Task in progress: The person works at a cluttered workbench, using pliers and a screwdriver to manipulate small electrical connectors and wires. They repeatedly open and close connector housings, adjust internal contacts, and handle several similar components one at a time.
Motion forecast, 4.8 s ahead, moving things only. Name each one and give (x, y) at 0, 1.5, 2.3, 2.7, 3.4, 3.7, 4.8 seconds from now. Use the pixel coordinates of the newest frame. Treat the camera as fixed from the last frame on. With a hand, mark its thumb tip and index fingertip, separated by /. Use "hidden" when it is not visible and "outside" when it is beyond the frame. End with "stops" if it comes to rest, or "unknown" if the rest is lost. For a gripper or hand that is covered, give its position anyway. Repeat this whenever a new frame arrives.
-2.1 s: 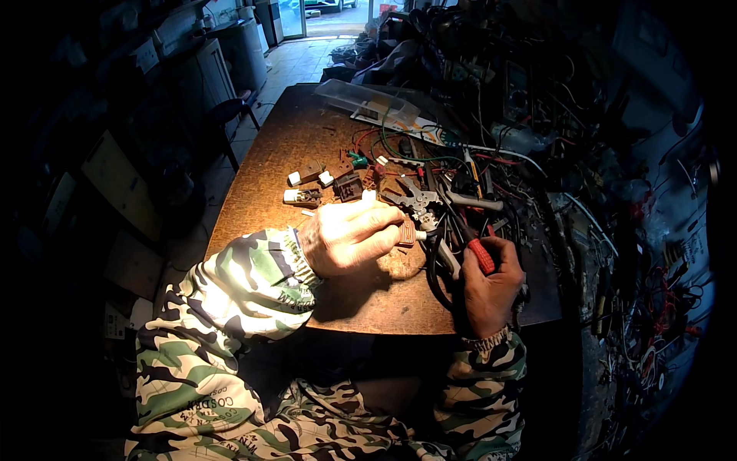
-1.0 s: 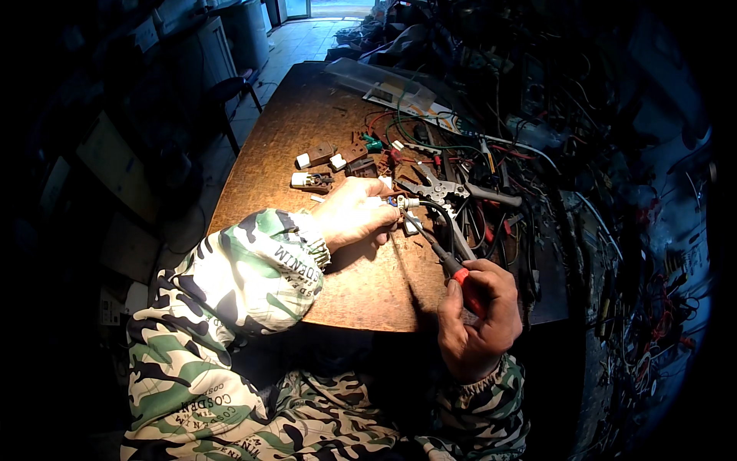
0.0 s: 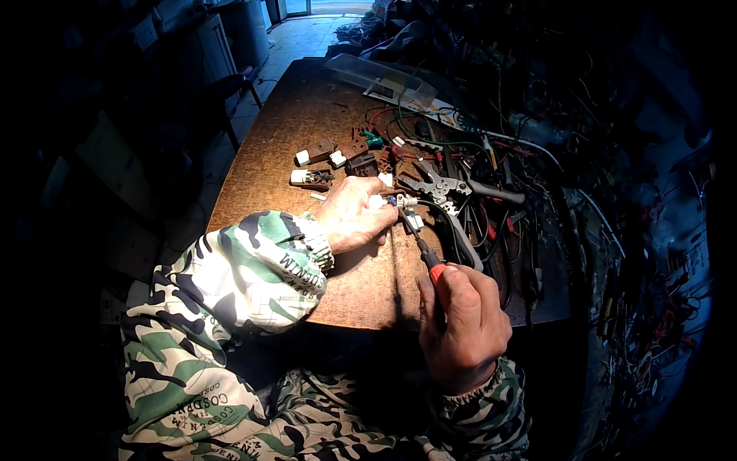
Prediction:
red-handled screwdriver: (433, 263) (433, 263) (452, 265) (455, 257) (451, 257) (447, 256) (432, 269)
left hand: (393, 210)/(396, 205) (397, 207)/(397, 200) (390, 207)/(394, 194) (393, 208)/(396, 188) (399, 204)/(395, 193) (395, 201)/(391, 191) (397, 203)/(386, 194)
right hand: (424, 277)/(449, 263) (431, 278)/(449, 274) (453, 278)/(474, 263) (456, 271)/(471, 253) (447, 272)/(465, 254) (444, 274)/(462, 255) (429, 289)/(447, 267)

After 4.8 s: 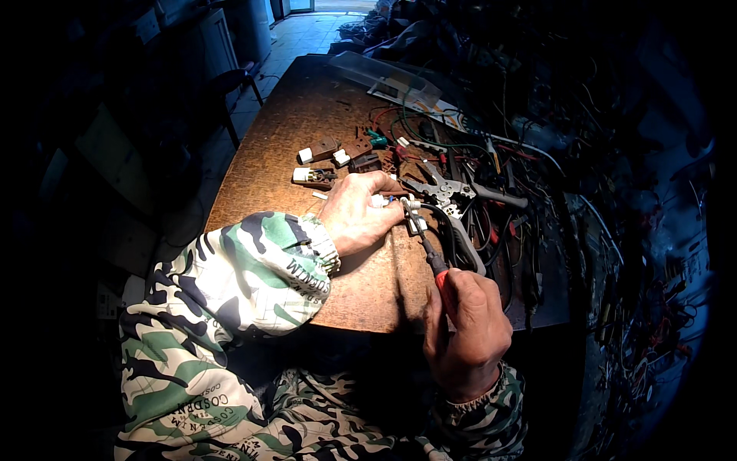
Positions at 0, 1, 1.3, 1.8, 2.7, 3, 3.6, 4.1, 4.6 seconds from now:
red-handled screwdriver: (438, 267) (448, 281) (450, 282) (449, 284) (430, 279) stops
white-tipped brown connector with black cord: (390, 202) (396, 212) (396, 211) (397, 214) (398, 218) stops
left hand: (401, 205)/(390, 196) (403, 217)/(396, 200) (403, 218)/(396, 200) (401, 219)/(396, 201) (399, 222)/(395, 206) stops
right hand: (433, 288)/(453, 265) (450, 299)/(461, 289) (450, 299)/(465, 295) (442, 302)/(460, 295) (438, 299)/(442, 277) (436, 299)/(437, 275) (428, 297)/(438, 272) (433, 294)/(432, 280) (433, 292)/(427, 282)

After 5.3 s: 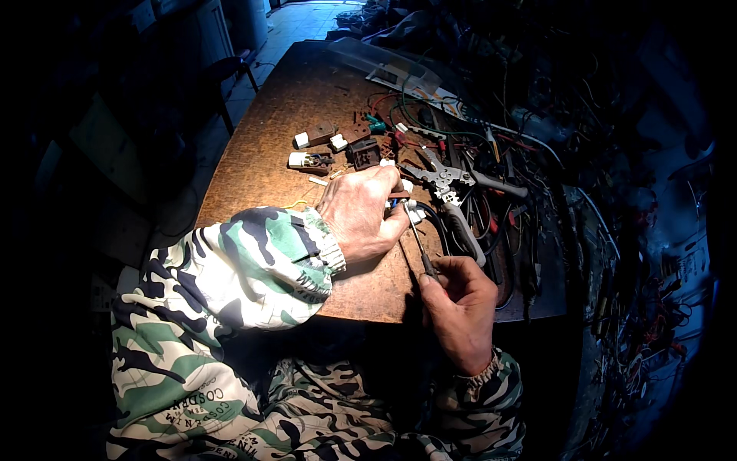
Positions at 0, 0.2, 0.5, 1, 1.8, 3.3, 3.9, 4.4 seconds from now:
red-handled screwdriver: (428, 266) (432, 265) (432, 265) (488, 261) hidden (521, 226) stops
white-tipped brown connector with black cord: (397, 202) (402, 201) (400, 202) (388, 191) (405, 193) (385, 189) stops
left hand: (398, 206)/(393, 189) (402, 207)/(394, 189) (404, 208)/(396, 188) (388, 193)/(393, 181) (400, 188)/(402, 185) (387, 171)/(398, 177) stops
right hand: (425, 277)/(428, 268) (430, 280)/(438, 262) (433, 280)/(445, 259) (482, 265)/(497, 247) (428, 190)/(428, 174) (405, 190)/(405, 175) stops

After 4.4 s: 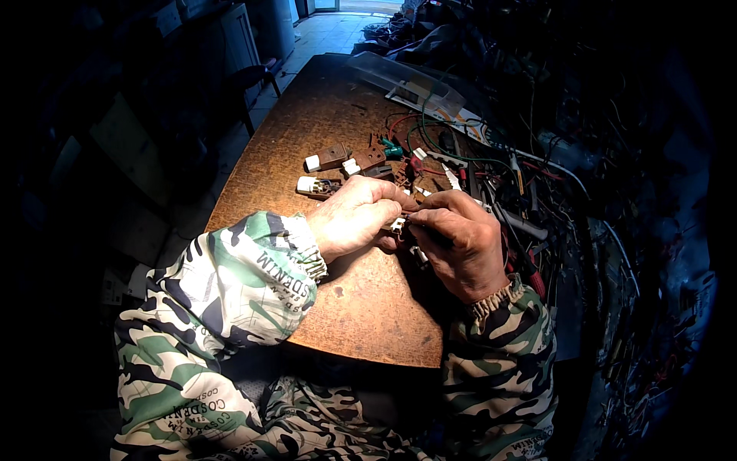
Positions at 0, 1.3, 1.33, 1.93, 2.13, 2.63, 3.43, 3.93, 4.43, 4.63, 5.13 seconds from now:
white-tipped brown connector with black cord: (395, 226) (401, 220) (402, 220) (404, 212) (407, 209) (403, 209) (397, 209) (407, 209) stops
left hand: (401, 208)/(415, 212) (403, 201)/(416, 202) (403, 201)/(417, 201) (407, 212)/(419, 198) (412, 211)/(421, 197) (406, 213)/(416, 198) (397, 215)/(408, 201) (410, 208)/(419, 200) stops
right hand: (415, 231)/(417, 216) (420, 227)/(420, 211) (420, 227)/(419, 212) (426, 220)/(425, 207) (428, 222)/(427, 208) (423, 220)/(422, 206) (417, 219)/(422, 208) (430, 219)/(428, 202) (431, 216)/(425, 198) (432, 215)/(429, 202) (428, 219)/(431, 209)

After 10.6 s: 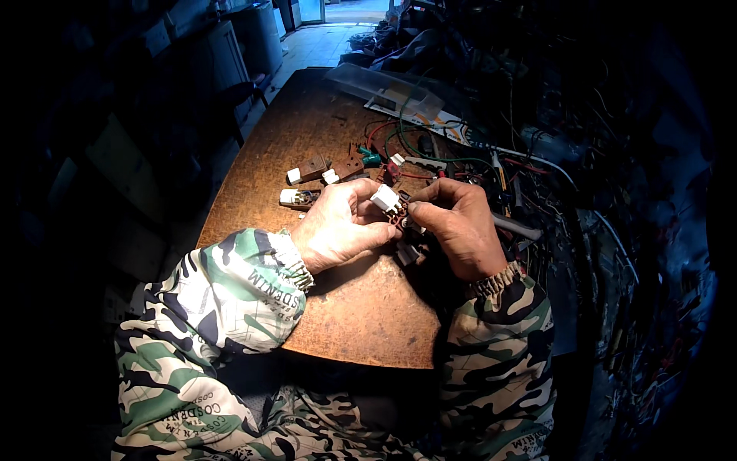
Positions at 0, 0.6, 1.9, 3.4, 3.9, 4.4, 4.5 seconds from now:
white-tipped brown connector with black cord: (393, 205) (384, 212) (387, 214) (382, 213) stops
left hand: (396, 231)/(399, 200) (391, 234)/(399, 200) (392, 232)/(404, 201) (384, 232)/(394, 202) (388, 230)/(396, 202) (379, 228)/(384, 204) (385, 229)/(389, 204)
right hand: (414, 209)/(410, 203) (408, 207)/(405, 205) (408, 231)/(405, 219) (400, 239)/(399, 221) (404, 232)/(405, 225) stops

